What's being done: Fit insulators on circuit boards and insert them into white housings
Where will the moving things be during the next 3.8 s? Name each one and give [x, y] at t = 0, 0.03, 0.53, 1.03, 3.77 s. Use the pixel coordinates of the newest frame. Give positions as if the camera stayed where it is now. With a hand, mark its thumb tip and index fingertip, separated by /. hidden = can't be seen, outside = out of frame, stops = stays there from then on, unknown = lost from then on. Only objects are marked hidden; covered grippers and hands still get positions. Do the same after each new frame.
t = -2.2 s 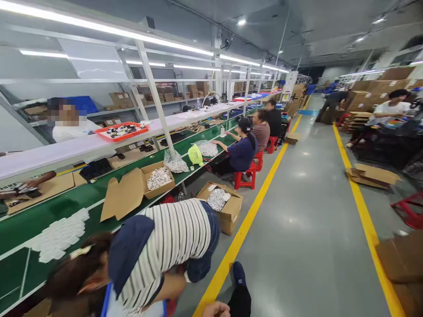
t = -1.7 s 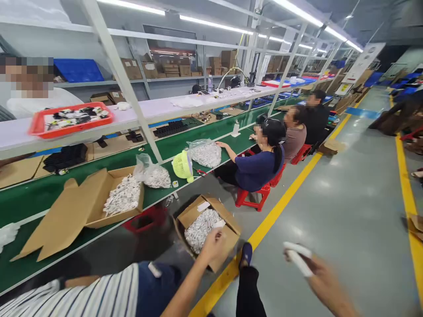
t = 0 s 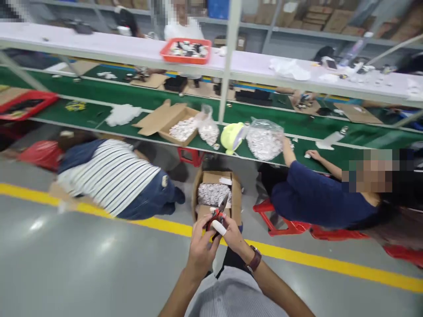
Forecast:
red-handled pliers: [217, 214] [203, 225] outside outside [48, 119]
left hand: [218, 235]/[220, 233] [208, 245]/[210, 241] outside outside [5, 118]/[9, 117]
right hand: [213, 223]/[209, 214] [202, 231]/[199, 221] outside outside unknown

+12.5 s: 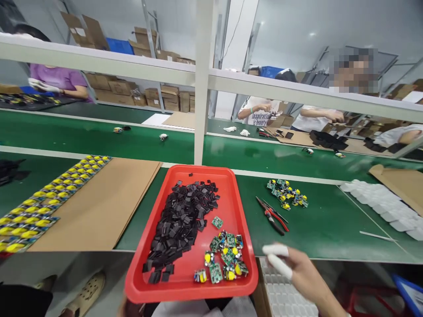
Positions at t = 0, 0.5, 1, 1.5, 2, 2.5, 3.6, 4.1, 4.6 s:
green circuit board with yellow transformer: [217, 222] [217, 222] [217, 222] [219, 217] [201, 221] [199, 222] [220, 230] [219, 236] [222, 234]
small black insulator: hidden hidden hidden [242, 210] [206, 213] [205, 216] [224, 226] [223, 233] [226, 231]
right hand: [267, 257]/[260, 253] [219, 200]/[215, 200] [220, 198]/[217, 197] [245, 212]/[244, 208] [210, 223]/[205, 210] [209, 221]/[206, 210] [229, 233]/[221, 224] [227, 240]/[219, 229] [228, 234]/[225, 231]

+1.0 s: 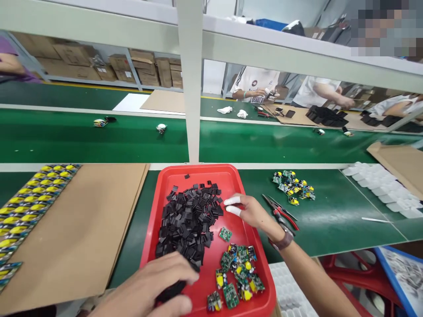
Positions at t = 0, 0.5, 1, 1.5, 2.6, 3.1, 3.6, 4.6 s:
green circuit board with yellow transformer: [225, 234] [230, 231] [212, 250] [212, 254] [238, 259] [238, 268] [241, 265] [230, 274]
small black insulator: hidden [259, 226] [219, 244] [220, 249] [245, 260] [245, 270] [248, 264] [233, 266]
left hand: [182, 304]/[188, 285] [231, 235]/[239, 225] [216, 258]/[214, 237] [210, 264]/[209, 239] [244, 271]/[238, 248] [246, 280]/[240, 254] [247, 278]/[243, 255] [231, 276]/[235, 262]
right hand: [227, 206]/[224, 204] [261, 227]/[260, 223] [226, 254]/[219, 245] [224, 252]/[221, 245] [251, 266]/[242, 259] [250, 276]/[241, 268] [251, 269]/[247, 266] [240, 281]/[235, 271]

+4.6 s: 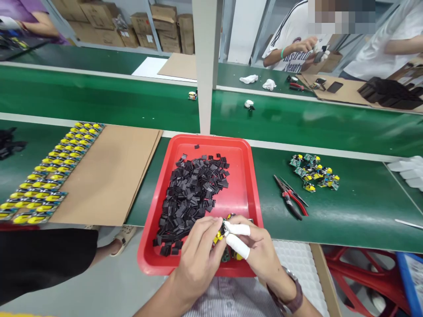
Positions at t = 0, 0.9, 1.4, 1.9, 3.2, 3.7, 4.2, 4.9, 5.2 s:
green circuit board with yellow transformer: [220, 234] [290, 190] hidden hidden hidden hidden hidden hidden hidden
green circuit board with yellow transformer: hidden hidden hidden hidden hidden hidden [218, 222] [228, 208] [236, 208]
small black insulator: hidden hidden hidden hidden hidden hidden hidden [250, 196] [261, 211]
right hand: [228, 241]/[224, 232] [297, 195]/[291, 189] [294, 160]/[298, 150] [306, 174]/[303, 164] [237, 174]/[233, 172] [190, 153]/[190, 149] [240, 193]/[229, 194] [256, 198]/[250, 196] [266, 214]/[265, 209]

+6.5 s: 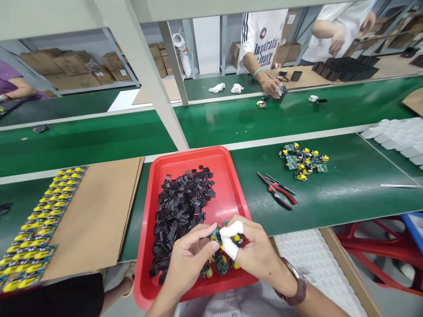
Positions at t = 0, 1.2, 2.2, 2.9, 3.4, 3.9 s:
green circuit board with yellow transformer: [217, 235] [222, 236] [213, 244] [214, 249] [302, 161] hidden
small black insulator: [221, 233] [227, 231] [217, 237] [217, 244] hidden hidden
left hand: [218, 244]/[218, 227] [227, 243]/[227, 227] [215, 248]/[212, 232] [214, 251]/[217, 237] unknown
right hand: [225, 239]/[223, 245] [228, 239]/[232, 233] [224, 251]/[218, 239] [219, 262]/[216, 243] [300, 160]/[293, 160] [281, 161]/[278, 154]

